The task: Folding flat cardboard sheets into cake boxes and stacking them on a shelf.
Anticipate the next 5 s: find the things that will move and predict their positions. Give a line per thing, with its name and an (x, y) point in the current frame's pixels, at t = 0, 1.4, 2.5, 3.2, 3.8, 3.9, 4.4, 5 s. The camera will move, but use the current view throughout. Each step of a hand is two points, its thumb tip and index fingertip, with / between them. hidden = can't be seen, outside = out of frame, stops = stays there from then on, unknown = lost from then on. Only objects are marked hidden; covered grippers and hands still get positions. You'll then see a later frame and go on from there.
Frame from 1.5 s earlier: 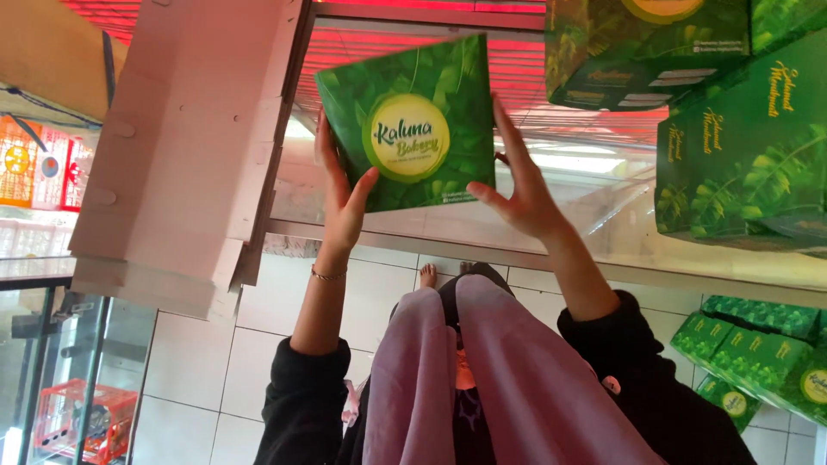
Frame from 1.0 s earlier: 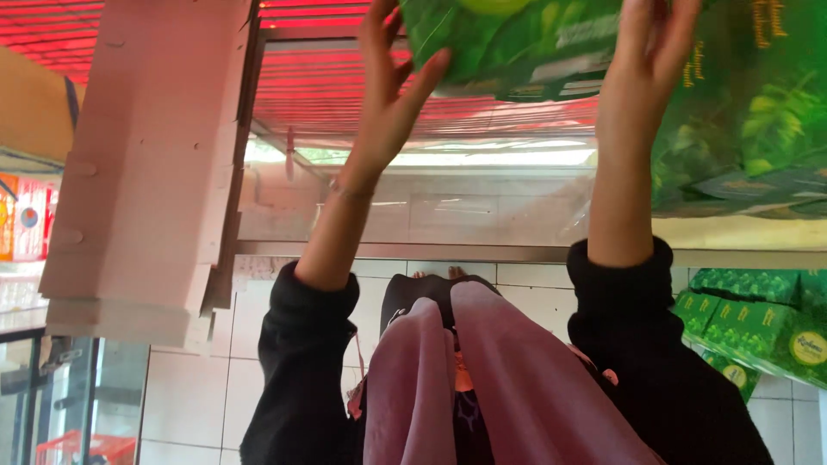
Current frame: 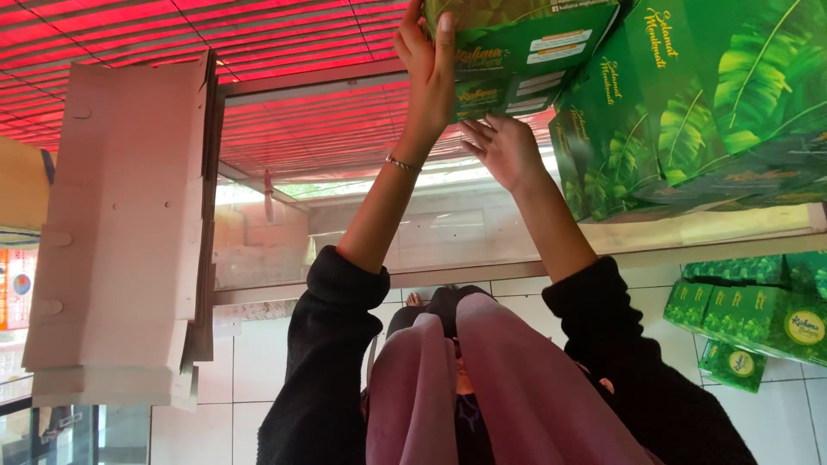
left hand: (446, 23)/outside (315, 125)/(334, 94) (196, 328)/(217, 285) (200, 331)/(214, 293) stops
right hand: (491, 115)/(481, 116) (477, 110)/(459, 107) (222, 296)/(219, 255) (219, 294)/(211, 259) (223, 272)/(221, 233) (224, 271)/(224, 232) (221, 272)/(223, 233) (218, 276)/(224, 234)

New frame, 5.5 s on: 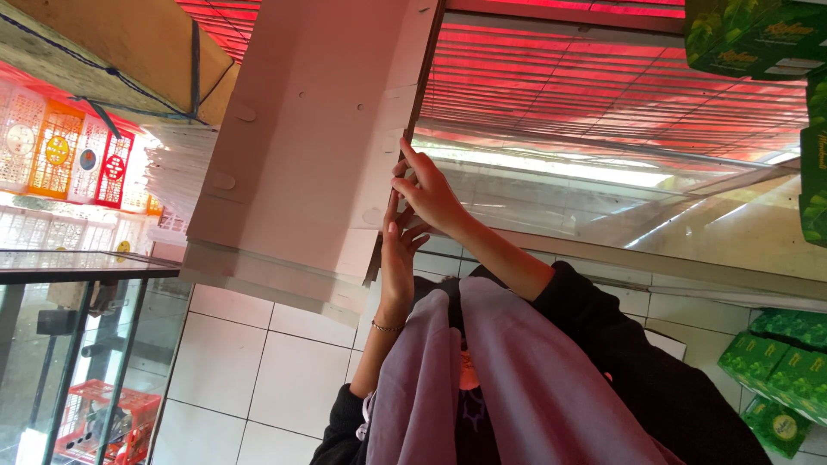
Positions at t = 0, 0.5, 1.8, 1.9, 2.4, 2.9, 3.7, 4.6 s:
cardboard cake box blank, grey inside and green outside: (318, 110) (317, 113) (343, 79) (364, 76) (532, 84) (604, 98) (612, 98) (577, 85)
left hand: (389, 220)/(397, 192) (394, 224)/(394, 195) (438, 157)/(418, 140) (440, 154)/(422, 135) (451, 180)/(449, 162) (533, 204)/(520, 184) (564, 221)/(551, 199) (544, 206)/(524, 184)
right hand: (394, 181)/(401, 138) (376, 175)/(383, 120) (439, 98)/(418, 68) (453, 108)/(431, 76) (665, 126)/(646, 101) (566, 292)/(561, 249) (596, 226)/(597, 203) (559, 217)/(561, 187)

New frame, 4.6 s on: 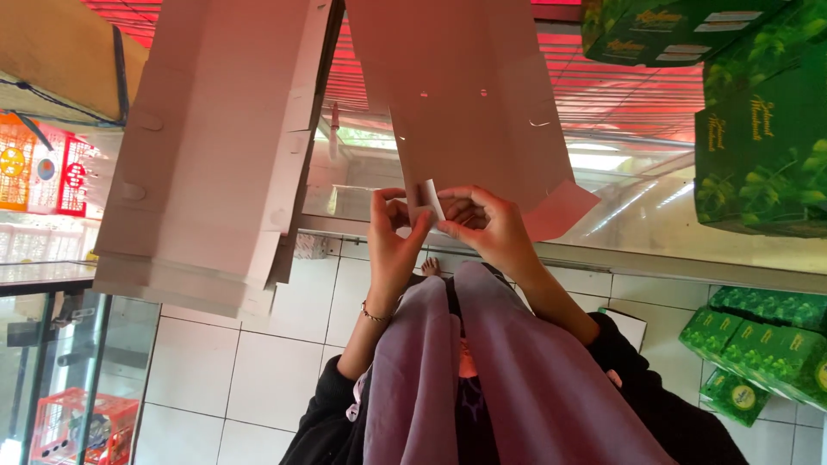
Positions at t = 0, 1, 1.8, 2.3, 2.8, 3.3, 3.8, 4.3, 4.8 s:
cardboard cake box blank, grey inside and green outside: (455, 93) (446, 100) (451, 96) (446, 104) (454, 105) (436, 110) (422, 114) (423, 107) (430, 105)
left hand: (429, 215)/(408, 194) (420, 225)/(401, 202) (405, 223)/(386, 191) (408, 213)/(390, 193) (402, 219)/(395, 195) (461, 265)/(456, 228) (422, 226)/(416, 220) (414, 241)/(420, 208) (441, 251)/(449, 213)
right hand: (441, 226)/(442, 196) (425, 236)/(428, 206) (411, 214)/(412, 207) (411, 213)/(405, 201) (414, 216)/(409, 194) (512, 224)/(516, 230) (460, 226)/(451, 228) (458, 220)/(447, 222) (455, 225)/(453, 228)

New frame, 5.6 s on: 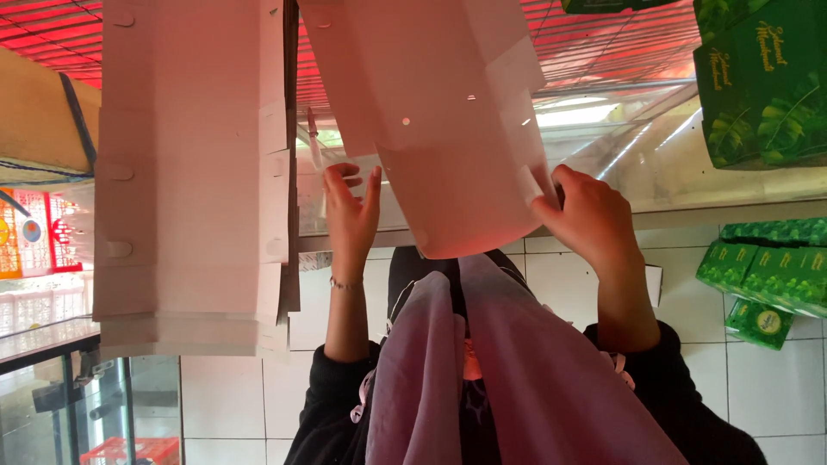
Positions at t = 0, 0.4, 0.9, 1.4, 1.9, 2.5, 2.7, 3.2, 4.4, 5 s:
cardboard cake box blank, grey inside and green outside: (437, 106) (443, 104) (447, 103) (449, 106) (447, 93) (432, 104) (423, 106) (439, 116) (427, 118) (402, 115)
left hand: (377, 172)/(354, 166) (408, 163)/(370, 142) (406, 169)/(379, 144) (400, 172)/(380, 150) (404, 183)/(395, 151) (375, 187)/(357, 165) (376, 186)/(360, 170) (389, 182)/(365, 167) (379, 184)/(374, 206) (442, 147)/(423, 162)
right hand: (534, 201)/(559, 195) (545, 198)/(567, 199) (540, 202)/(570, 201) (552, 198)/(572, 197) (407, 133)/(447, 121) (399, 140)/(398, 134) (397, 180)/(399, 164) (401, 192)/(404, 179) (459, 168)/(473, 139) (492, 162)/(498, 135)

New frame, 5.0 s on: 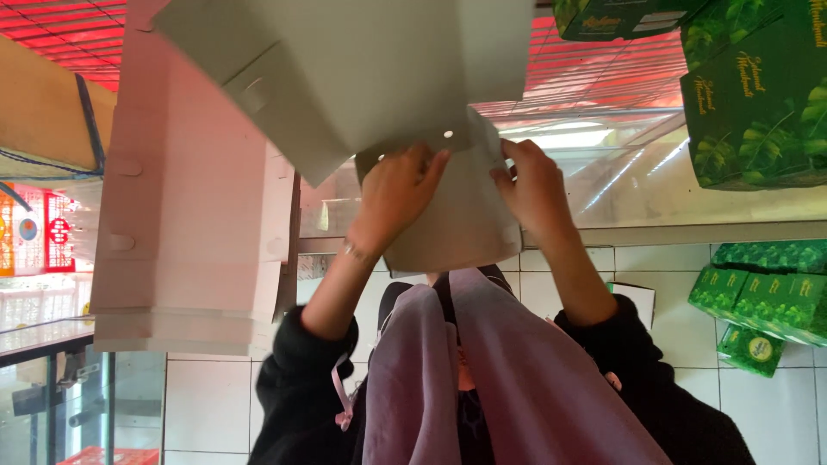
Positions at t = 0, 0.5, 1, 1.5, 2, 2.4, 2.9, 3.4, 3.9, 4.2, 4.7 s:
cardboard cake box blank, grey inside and green outside: (407, 123) (375, 113) (392, 102) (383, 100) (385, 100) (401, 95) (442, 82) (456, 79) (487, 79) (447, 87) (466, 72)
left hand: (446, 155)/(426, 169) (449, 106)/(446, 114) (447, 111)/(443, 108) (443, 119)/(439, 119) (443, 111)/(444, 108) (448, 114)/(453, 113) (401, 106)/(384, 79) (342, 53)/(324, 26) (356, 96)/(356, 67) (343, 88)/(336, 87) (385, 93)/(381, 89)
right hand: (493, 172)/(500, 146) (495, 168)/(489, 133) (487, 123)/(487, 129) (462, 108)/(458, 122) (457, 120)/(460, 116) (453, 118)/(471, 96) (507, 108)/(516, 94) (533, 119)/(559, 122) (381, 61)/(398, 59) (436, 60)/(450, 54) (411, 103)/(433, 84)

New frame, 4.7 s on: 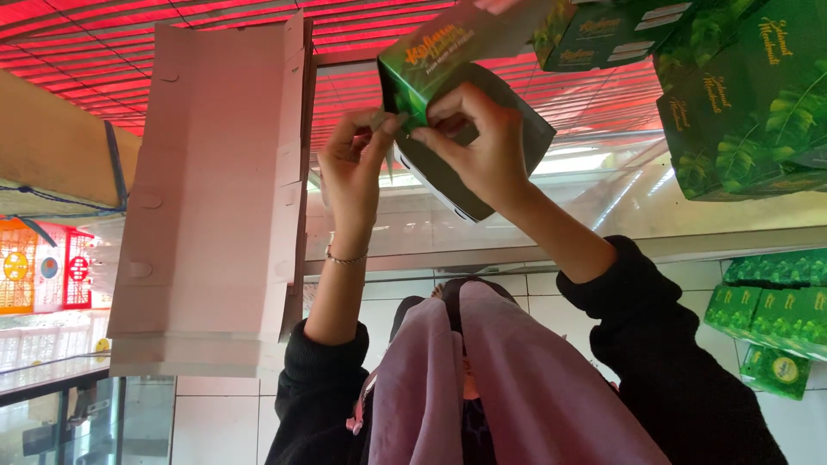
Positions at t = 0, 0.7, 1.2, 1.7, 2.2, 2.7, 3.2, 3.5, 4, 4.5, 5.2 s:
cardboard cake box blank, grey inside and green outside: (465, 103) (468, 108) (484, 118) (490, 127) (428, 139) (392, 132) (402, 142) (400, 145) (400, 150) (408, 155) (411, 164)
left hand: (390, 125)/(387, 121) (397, 130)/(392, 126) (423, 148)/(386, 112) (384, 142)/(376, 133) (324, 98)/(308, 106) (423, 155)/(408, 143) (434, 173)/(434, 151) (435, 178)/(429, 169) (441, 189)/(436, 176) (442, 196)/(434, 190) (453, 182)/(452, 168)
right hand: (415, 132)/(435, 115) (418, 146)/(436, 130) (422, 134)/(423, 109) (418, 125)/(426, 102) (526, 175)/(567, 151) (479, 153)/(484, 133) (449, 168)/(459, 158) (453, 173)/(462, 164) (458, 177)/(469, 180) (463, 188)/(480, 187) (482, 182)/(491, 175)

